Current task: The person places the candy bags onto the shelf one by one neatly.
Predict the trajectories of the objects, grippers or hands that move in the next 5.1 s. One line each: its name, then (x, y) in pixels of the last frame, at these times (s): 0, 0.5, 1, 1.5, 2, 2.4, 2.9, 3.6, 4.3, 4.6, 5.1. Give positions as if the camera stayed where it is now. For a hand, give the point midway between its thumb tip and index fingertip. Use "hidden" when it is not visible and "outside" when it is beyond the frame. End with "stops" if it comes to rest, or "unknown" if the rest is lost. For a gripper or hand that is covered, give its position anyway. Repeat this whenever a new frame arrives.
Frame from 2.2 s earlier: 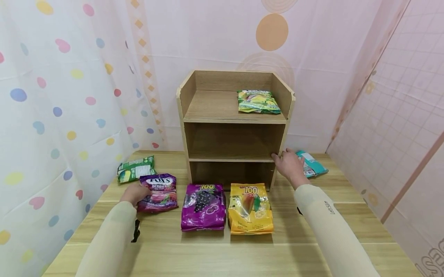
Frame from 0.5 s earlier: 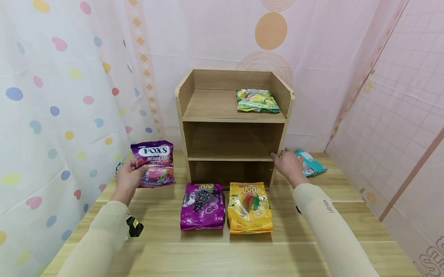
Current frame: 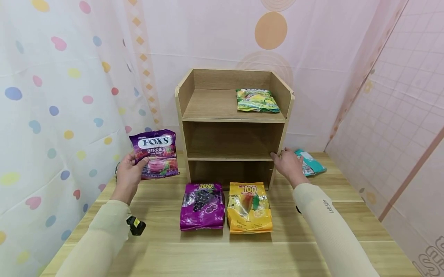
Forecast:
purple Fox's berries candy bag: (155, 155) (154, 147) (161, 141) (181, 138) (195, 134) (201, 130) (206, 116) (209, 99) (213, 114) stops
left hand: (138, 155) (135, 149) (142, 143) (161, 139) (174, 134) (179, 130) (185, 118) (187, 98) (191, 98) (204, 122) (203, 129)

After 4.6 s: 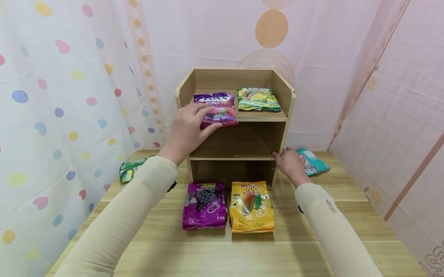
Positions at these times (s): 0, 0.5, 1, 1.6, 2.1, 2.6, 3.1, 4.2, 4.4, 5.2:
purple Fox's berries candy bag: (215, 109) (215, 109) (213, 106) (213, 103) stops
left hand: (207, 117) (206, 124) (205, 120) (208, 124) (212, 127) (213, 125) (213, 125) (209, 125) (206, 127) (189, 146)

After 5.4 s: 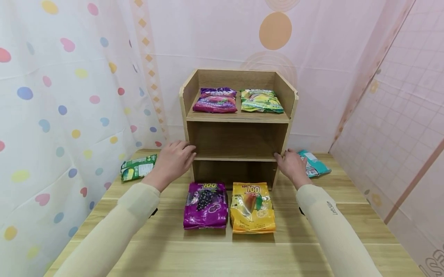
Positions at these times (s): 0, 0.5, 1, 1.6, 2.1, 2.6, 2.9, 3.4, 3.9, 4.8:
green Fox's spring tea candy bag: (139, 168) (139, 168) (139, 168) (139, 168) (139, 168) (141, 166) (141, 166) (142, 167) (149, 173) (147, 172)
left hand: (186, 151) (173, 157) (161, 163) (148, 167) (141, 168) (141, 171) (143, 175) (145, 179) (130, 175) (117, 171)

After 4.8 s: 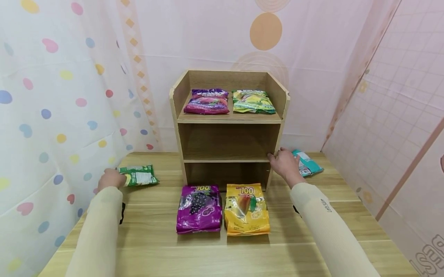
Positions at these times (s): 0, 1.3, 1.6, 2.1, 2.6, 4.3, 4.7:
green Fox's spring tea candy bag: (137, 176) (152, 160) (155, 176) (156, 176) (151, 176) (155, 180) (156, 183)
left hand: (106, 176) (142, 164) (148, 168) (143, 171) (153, 176) (138, 185) (136, 186)

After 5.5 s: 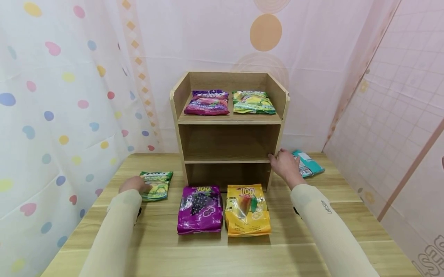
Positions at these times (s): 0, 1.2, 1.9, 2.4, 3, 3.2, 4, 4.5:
green Fox's spring tea candy bag: (155, 186) (154, 183) (154, 174) (152, 165) (151, 161) (151, 159) (154, 157) (168, 157)
left hand: (137, 186) (136, 183) (137, 176) (136, 169) (136, 164) (135, 163) (140, 161) (152, 161)

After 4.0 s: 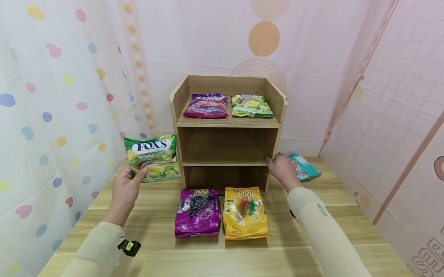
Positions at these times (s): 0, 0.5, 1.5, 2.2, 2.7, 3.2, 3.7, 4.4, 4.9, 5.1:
green Fox's spring tea candy bag: (153, 158) (166, 159) (191, 157) (197, 155) (202, 153) (205, 150) (206, 153) stops
left hand: (139, 163) (151, 163) (173, 161) (179, 158) (185, 156) (189, 151) (186, 147) (196, 157) (198, 166) (197, 165)

